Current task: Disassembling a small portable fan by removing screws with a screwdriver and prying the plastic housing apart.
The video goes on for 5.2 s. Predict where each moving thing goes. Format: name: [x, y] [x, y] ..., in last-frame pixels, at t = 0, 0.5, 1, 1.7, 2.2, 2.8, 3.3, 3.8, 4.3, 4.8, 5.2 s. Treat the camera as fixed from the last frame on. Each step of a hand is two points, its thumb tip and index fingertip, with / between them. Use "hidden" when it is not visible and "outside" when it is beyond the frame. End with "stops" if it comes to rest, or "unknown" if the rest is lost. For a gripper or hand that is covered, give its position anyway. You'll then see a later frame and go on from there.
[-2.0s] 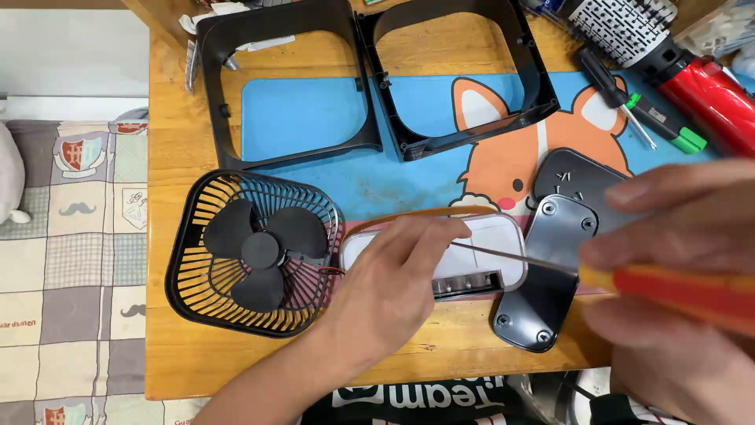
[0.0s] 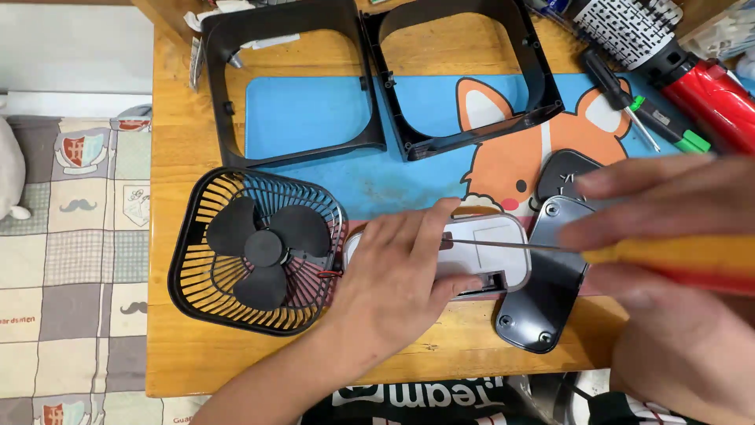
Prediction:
yellow and red screwdriver: [613, 254] [611, 255] [608, 257] [613, 256] [666, 120] [690, 153] [701, 154] [699, 154] [598, 214] [570, 265] [560, 265]
white and clear fan base housing: [448, 255] [448, 256] [447, 258] [447, 258] [449, 258] [449, 259] [449, 263] [449, 263] [440, 264] [438, 235] [438, 235]
left hand: [480, 281]/[450, 203] [477, 279]/[449, 200] [479, 280]/[450, 202] [479, 281]/[449, 202] [478, 283]/[450, 207] [476, 282]/[451, 207] [478, 275]/[464, 212] [474, 270]/[461, 211] [466, 259]/[464, 231] [445, 291]/[462, 276] [437, 314]/[451, 290]

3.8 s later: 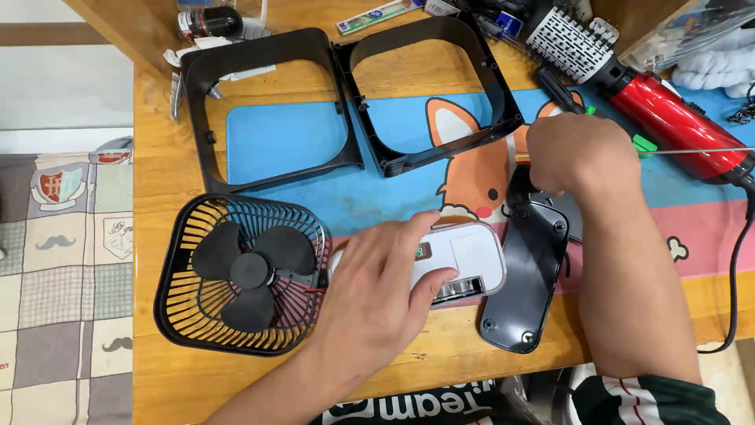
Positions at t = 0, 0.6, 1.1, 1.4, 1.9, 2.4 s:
yellow and red screwdriver: [643, 152] [551, 210] [525, 255] [518, 257] [538, 227] hidden
white and clear fan base housing: [425, 266] [414, 266] [410, 239] [410, 239] [410, 239] [422, 267]
left hand: [449, 271]/[432, 217] [439, 260]/[434, 234] [418, 289]/[432, 274] [412, 311]/[424, 288] [411, 271]/[407, 274] [400, 249]/[400, 245]
right hand: [568, 179]/[564, 174] [514, 235]/[503, 241] [441, 262]/[438, 255] [437, 268]/[434, 258] [504, 250]/[470, 211] unknown

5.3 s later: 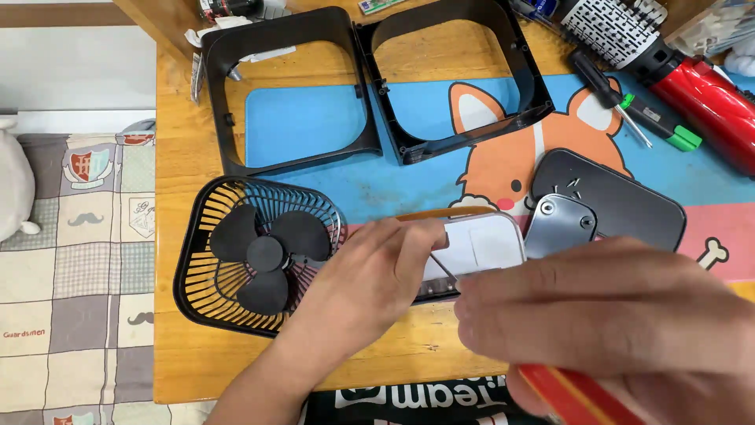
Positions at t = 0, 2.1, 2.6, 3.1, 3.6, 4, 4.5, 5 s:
yellow and red screwdriver: hidden hidden hidden hidden [538, 235] [549, 244] [544, 258] [550, 257]
left hand: [415, 262]/[431, 246] [419, 262]/[438, 228] [427, 264]/[442, 237] [424, 265]/[444, 237] [422, 266]/[441, 238] [446, 251]/[434, 239] [451, 255]/[441, 245] [444, 251]/[444, 246]

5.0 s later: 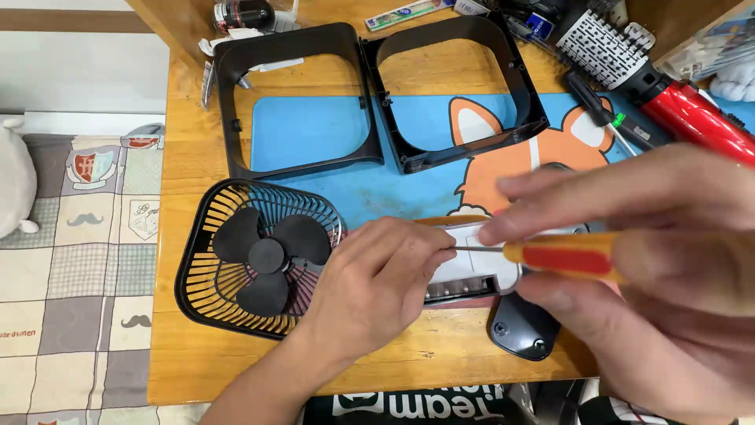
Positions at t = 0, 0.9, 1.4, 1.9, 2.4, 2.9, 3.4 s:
yellow and red screwdriver: [549, 255] [552, 248] [555, 270] [544, 273] [560, 233] [657, 140] [612, 176]
white and clear fan base housing: [448, 264] [442, 261] [440, 262] [438, 263] [439, 261] [432, 261] [467, 232]
left hand: [447, 251]/[446, 247] [457, 323]/[454, 223] [465, 310]/[452, 217] [460, 310]/[450, 217] [465, 310]/[452, 219] [430, 330]/[441, 220] [458, 283]/[447, 237]
right hand: [509, 274]/[509, 242] [504, 272]/[550, 242] [511, 277]/[506, 237] [494, 297]/[546, 252] [509, 248]/[574, 236] [627, 143]/[634, 102] [536, 215]/[530, 173]

